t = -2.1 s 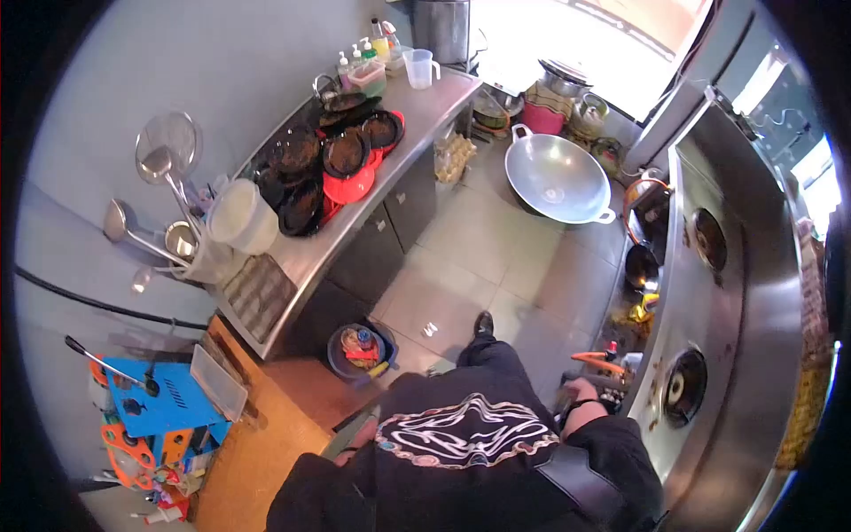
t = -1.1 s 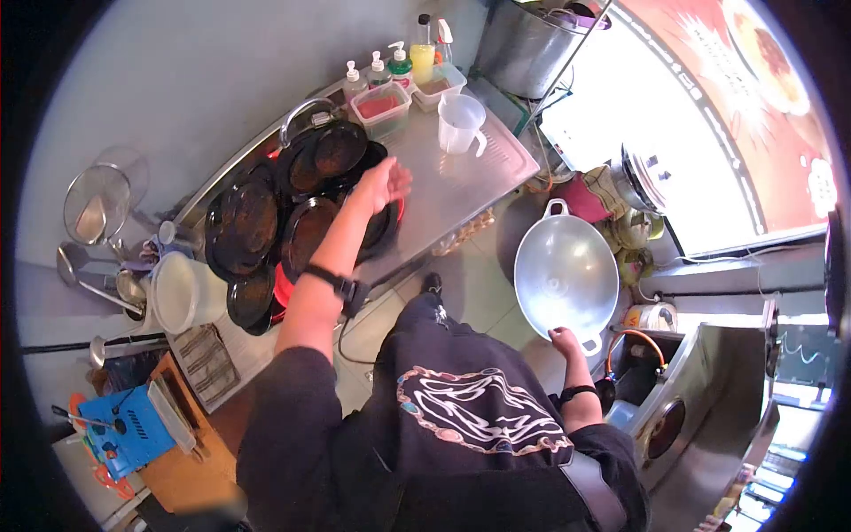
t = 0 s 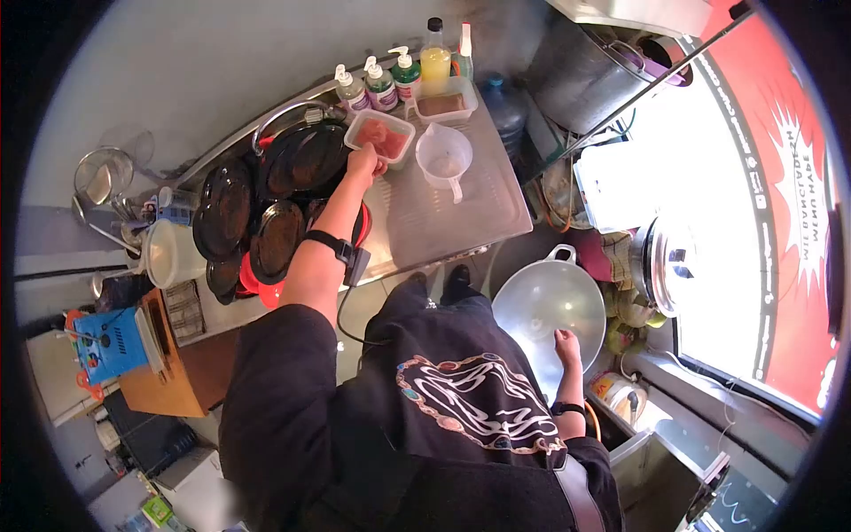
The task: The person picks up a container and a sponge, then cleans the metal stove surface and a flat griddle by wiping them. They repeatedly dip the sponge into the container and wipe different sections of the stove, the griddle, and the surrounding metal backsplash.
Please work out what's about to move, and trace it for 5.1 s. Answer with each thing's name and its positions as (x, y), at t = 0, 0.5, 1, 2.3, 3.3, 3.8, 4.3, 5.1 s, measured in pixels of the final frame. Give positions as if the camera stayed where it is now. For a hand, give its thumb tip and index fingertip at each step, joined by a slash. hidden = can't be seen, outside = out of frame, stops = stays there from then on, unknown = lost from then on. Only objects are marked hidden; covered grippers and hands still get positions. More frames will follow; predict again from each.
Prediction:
clear plastic soap container: (380, 137) (369, 193) (356, 295) (349, 516) (403, 529) outside outside outside
pink sponge: (380, 136) (369, 192) hidden outside outside outside outside outside
left hand: (370, 145)/(380, 155) (353, 200)/(362, 219) (358, 322)/(362, 328) (359, 526)/(365, 516) (413, 531)/(417, 520) outside/(465, 531) outside outside
right hand: (556, 331)/(559, 332) (526, 245)/(523, 239) (371, 336)/(356, 325) outside (407, 518)/(404, 515) outside outside outside

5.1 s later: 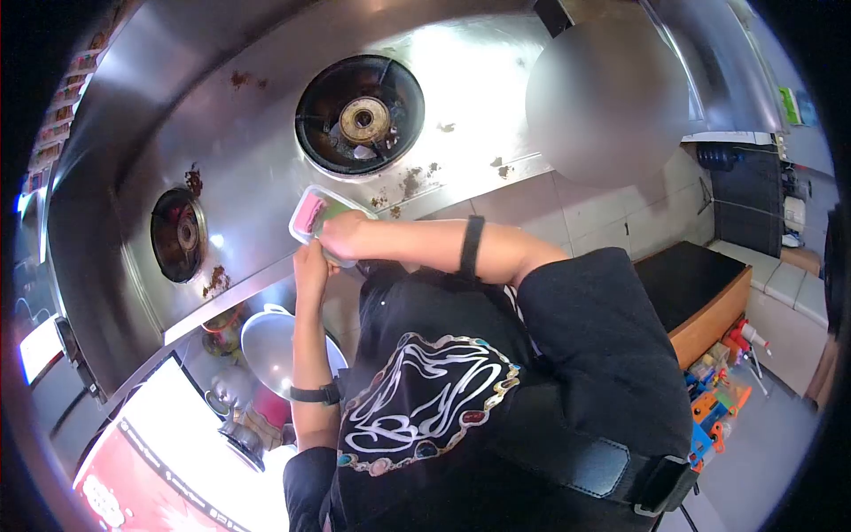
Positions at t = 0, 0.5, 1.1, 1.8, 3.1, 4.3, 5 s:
clear plastic soap container: (327, 222) (329, 219) (322, 234) (309, 248) (309, 250) (309, 249) (270, 362)
pink sponge: (308, 213) (312, 208) (296, 226) (285, 242) (284, 242) (286, 240) (249, 360)
dark scouring sponge: (296, 264) (325, 228) (401, 176) (499, 98) (412, 172) (522, 142) (298, 196)
left hand: (315, 239)/(331, 254) (321, 232)/(336, 244) (308, 248)/(323, 260) (293, 261)/(308, 270) (291, 261)/(305, 273) (294, 260)/(307, 270) (262, 379)/(275, 381)
right hand: (335, 248)/(341, 246) (342, 240)/(334, 213) (409, 187)/(395, 170) (472, 113)/(488, 92) (403, 196)/(407, 167) (506, 154)/(518, 135) (291, 221)/(292, 194)

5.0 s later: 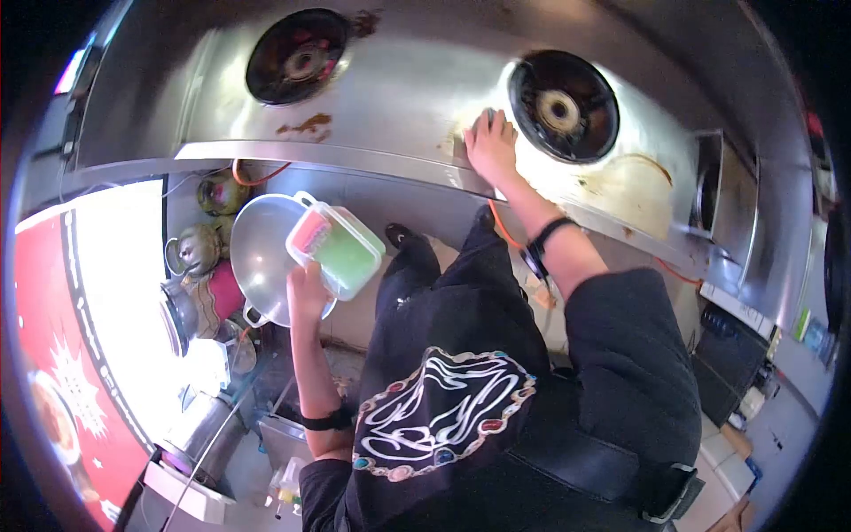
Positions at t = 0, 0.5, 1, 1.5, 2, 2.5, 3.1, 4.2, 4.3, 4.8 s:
clear plastic soap container: (336, 250) (270, 275) (256, 248) (252, 194) (265, 178) (291, 132) (318, 93) (260, 156) (262, 157) (275, 141)
pink sponge: (311, 233) (249, 262) (235, 238) (232, 186) (249, 163) (280, 114) (311, 78) (245, 144) (247, 145) (261, 127)
dark scouring sponge: (488, 121) (435, 99) (284, 121) (330, 118) (371, 98) (395, 60) hidden hidden hidden hidden
left hand: (314, 263)/(324, 274) (255, 290)/(269, 297) (241, 263)/(255, 271) (235, 210)/(248, 219) (243, 189)/(253, 203) (268, 138)/(272, 155) (302, 98)/(305, 111) (239, 165)/(248, 176) (241, 166)/(251, 177) (253, 149)/(260, 162)
right hand: (462, 134)/(480, 115) (413, 111)/(432, 95) (280, 147)/(284, 124) (328, 133)/(330, 115) (364, 115)/(366, 98) (400, 69)/(397, 58) (320, 106)/(320, 104) (410, 41)/(423, 23) (384, 67)/(388, 46) (422, 68)/(434, 46)

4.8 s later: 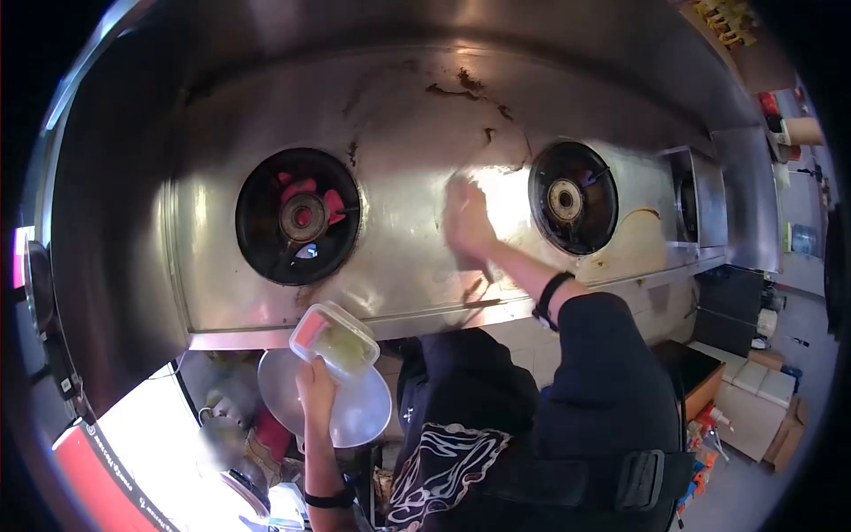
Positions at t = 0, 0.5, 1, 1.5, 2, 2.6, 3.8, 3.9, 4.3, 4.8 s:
clear plastic soap container: (335, 340) (342, 340) (338, 341) (340, 342) (341, 340) (333, 359) (308, 423) (298, 421) (282, 416) (304, 412)
pink sponge: (310, 329) (320, 327) (317, 330) (321, 331) (322, 329) (307, 348) (282, 420) (274, 418) (260, 415) (278, 408)
left hand: (316, 358)/(328, 366) (324, 352)/(333, 358) (321, 352)/(330, 359) (320, 350)/(328, 354) (320, 347)/(328, 355) (318, 375)/(331, 387) (300, 441)/(315, 440) (292, 439)/(307, 438) (278, 433)/(292, 431) (295, 430)/(311, 431)
right hand: (449, 211)/(453, 182) (509, 99)/(534, 99) (407, 90)/(410, 76) (362, 115)/(352, 98) (388, 81)/(396, 64) (444, 182)/(451, 155) (296, 344)/(286, 318) (262, 344)/(245, 325) (232, 322)/(218, 298) (382, 304)/(369, 282)

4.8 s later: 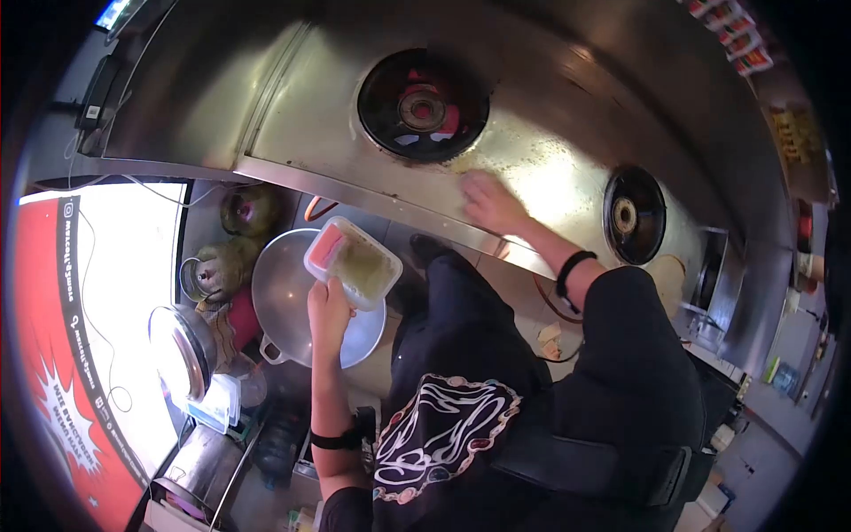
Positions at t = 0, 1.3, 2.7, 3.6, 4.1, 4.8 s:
clear plastic soap container: (354, 262) (454, 223) (571, 282) (631, 289) (633, 288) (648, 291)
pink sponge: (327, 246) (436, 202) (572, 267) (637, 273) (642, 275) (652, 276)
dark scouring sponge: hidden (499, 213) (667, 279) (673, 295) (679, 288) (685, 280)
left hand: (333, 277)/(346, 288) (438, 238)/(443, 254) (566, 290)/(562, 301) (630, 289)/(613, 300) (632, 290)/(614, 293) (646, 294)/(636, 304)
right hand: (472, 205)/(469, 181) (508, 231)/(502, 210) (656, 289)/(662, 279) (670, 308)/(675, 293) (623, 320)/(624, 307) (685, 279)/(684, 273)

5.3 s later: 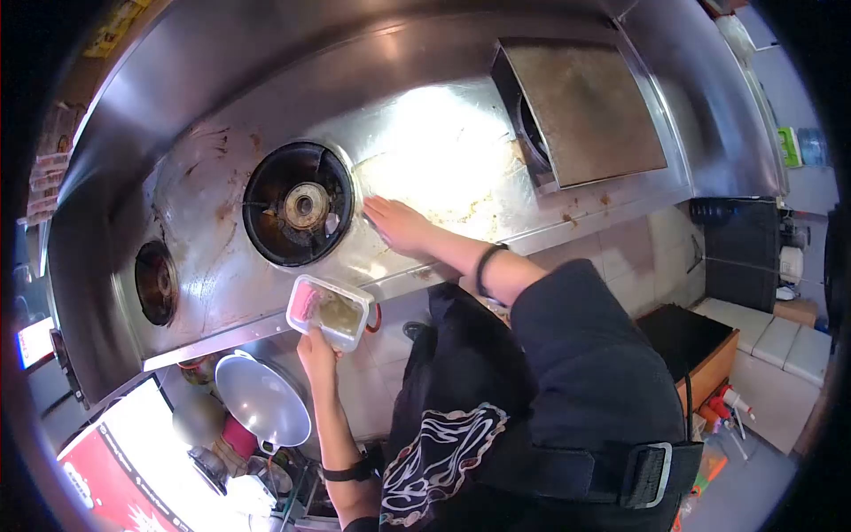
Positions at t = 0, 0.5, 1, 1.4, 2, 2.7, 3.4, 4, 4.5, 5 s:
clear plastic soap container: (328, 313) (328, 314) (320, 315) (320, 316) (316, 313) (320, 307) (324, 304) (415, 293) (477, 268) (503, 256)
pink sponge: (303, 302) (303, 308) (296, 309) (300, 310) (297, 307) (296, 297) (298, 293) (394, 288) (457, 259) (487, 243)
dark scouring sponge: (374, 214) (364, 167) hidden hidden hidden (386, 239) (460, 249) (562, 210) (567, 212) (660, 178)
left hand: (313, 326)/(328, 331) (312, 332)/(327, 335) (304, 328)/(318, 329) (303, 330)/(316, 330) (303, 329)/(311, 326) (306, 320)/(315, 328) (309, 315)/(318, 321) (404, 310)/(414, 312) (468, 284)/(478, 289) (491, 268)/(500, 282)
right hand: (386, 214)/(376, 197) (375, 178)/(368, 162) (393, 102)/(402, 88) (432, 82)/(440, 64) (399, 107)/(409, 87) (406, 253)/(390, 232) (460, 263)/(458, 254) (566, 236)/(561, 224) (567, 232)/(564, 207) (655, 186)/(656, 175)

